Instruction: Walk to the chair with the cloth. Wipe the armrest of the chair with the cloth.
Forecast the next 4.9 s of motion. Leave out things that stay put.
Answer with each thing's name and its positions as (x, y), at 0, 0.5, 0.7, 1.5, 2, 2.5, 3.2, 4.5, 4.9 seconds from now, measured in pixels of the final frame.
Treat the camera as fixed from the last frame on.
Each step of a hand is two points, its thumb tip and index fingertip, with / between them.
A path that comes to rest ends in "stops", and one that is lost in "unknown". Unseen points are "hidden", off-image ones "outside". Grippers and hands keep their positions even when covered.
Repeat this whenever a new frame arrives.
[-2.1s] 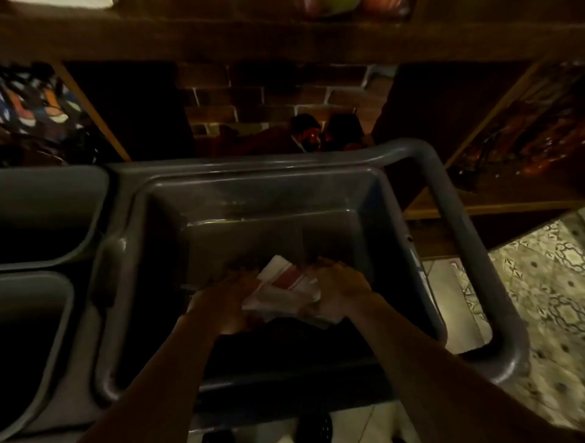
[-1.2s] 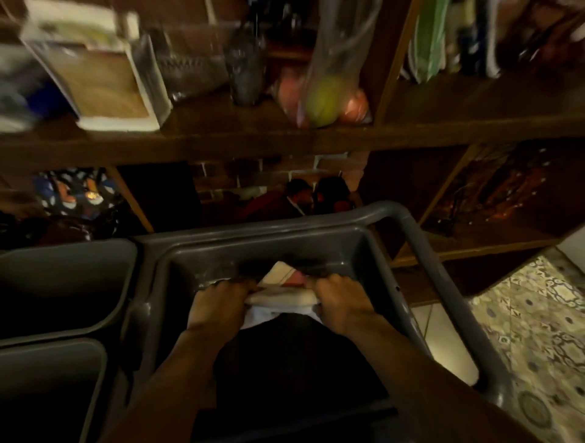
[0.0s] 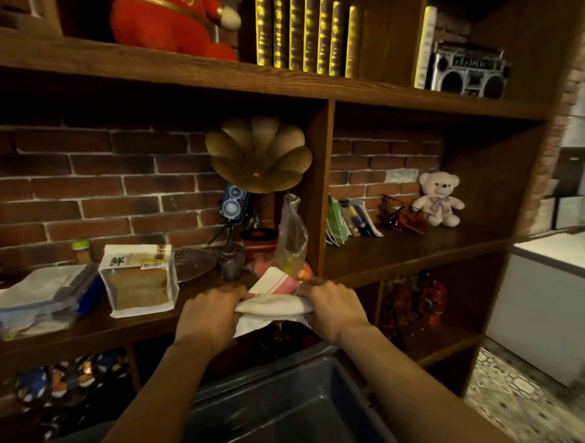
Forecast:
white cloth with pink stripe: (273, 303) (386, 332) (468, 335) outside outside outside outside outside outside
left hand: (242, 307)/(253, 289) (356, 330)/(368, 313) (434, 329)/(448, 313) outside outside outside outside outside outside
right hand: (302, 312)/(297, 292) (412, 352)/(411, 320) (498, 356)/(494, 326) outside outside outside outside outside outside

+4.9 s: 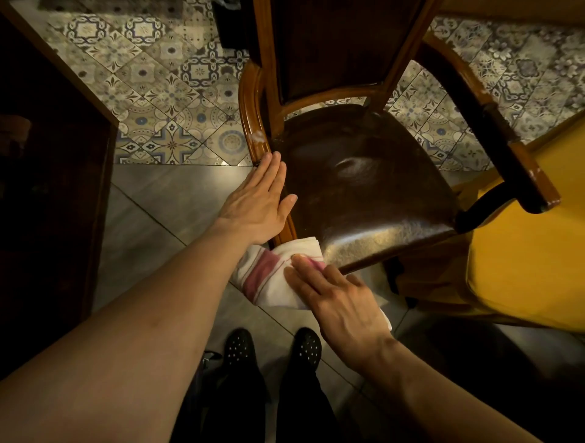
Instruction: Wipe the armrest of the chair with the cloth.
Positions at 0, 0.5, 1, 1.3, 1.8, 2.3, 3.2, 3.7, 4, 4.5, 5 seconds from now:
white cloth with pink stripe: (283, 273) (298, 310) (354, 181) (327, 108) (251, 125) (240, 137) (235, 109) (250, 132) (252, 136) (299, 183) (404, 41)
left hand: (292, 192)/(279, 160) (293, 191)/(280, 160) (292, 186)/(281, 158) (292, 174)/(281, 141) (303, 195)/(281, 160) (297, 198)/(275, 161) (295, 196)/(275, 161) (297, 197)/(272, 161) (301, 199)/(273, 159) (272, 197)/(285, 168) (345, 48)/(392, 0)
right hand: (318, 300)/(285, 263) (333, 326)/(309, 304) (407, 197)/(393, 174) (376, 129)/(370, 102) (284, 160)/(249, 119) (289, 156)/(245, 129) (283, 140)/(240, 106) (298, 170)/(265, 135) (301, 170)/(270, 145) (337, 177)/(300, 157) (448, 49)/(445, 12)

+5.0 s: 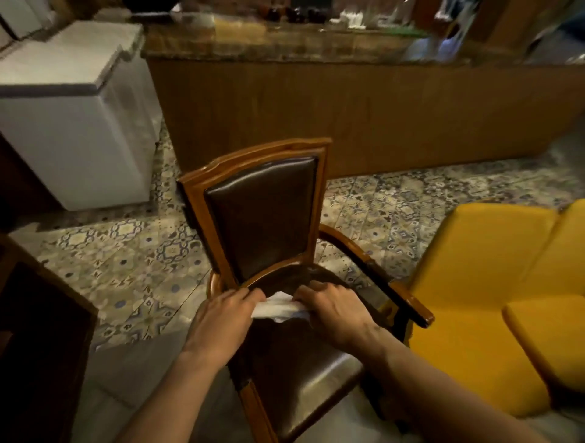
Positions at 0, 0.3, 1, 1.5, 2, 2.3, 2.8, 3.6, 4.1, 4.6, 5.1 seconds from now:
white cloth with pink stripe: (279, 309) (348, 286) (453, 282) (421, 280) (402, 287) (401, 291) (413, 309) (455, 293) (384, 248) (359, 261) (347, 249)
left hand: (255, 316)/(270, 296) (322, 283)/(343, 265) (434, 274)/(447, 266) (404, 294)/(417, 276) (411, 291)/(403, 271) (402, 278)/(392, 262) (403, 280)/(393, 262) (402, 280)/(394, 261) (401, 279)/(392, 262) (401, 278)/(390, 267) (400, 280)/(391, 261)
right hand: (297, 310)/(293, 292) (362, 304)/(364, 278) (471, 293)/(450, 272) (432, 294)/(425, 275) (411, 303)/(402, 281) (411, 300)/(402, 278) (436, 320)/(421, 304) (483, 293)/(467, 279) (399, 248)/(387, 236) (377, 259)/(357, 256) (364, 240)/(341, 241)

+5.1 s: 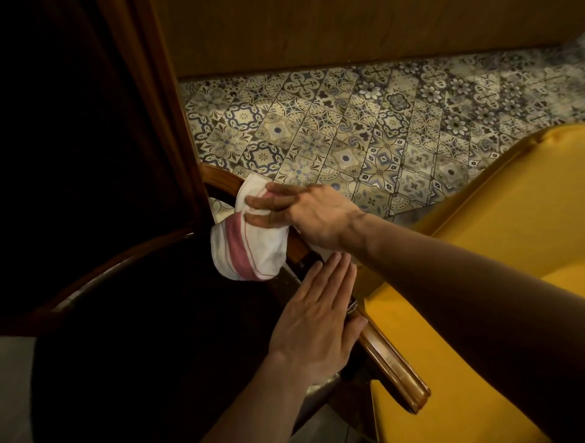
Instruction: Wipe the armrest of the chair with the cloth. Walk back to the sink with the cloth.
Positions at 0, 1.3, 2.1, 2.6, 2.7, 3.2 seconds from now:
white cloth with pink stripe: (255, 233) (298, 260) (406, 367) hidden hidden hidden
left hand: (366, 314)/(352, 262) (349, 318)/(352, 294) (343, 350)/(386, 325) unknown
right hand: (296, 209)/(243, 213) (358, 253)/(316, 240) (466, 411)/(426, 351) unknown

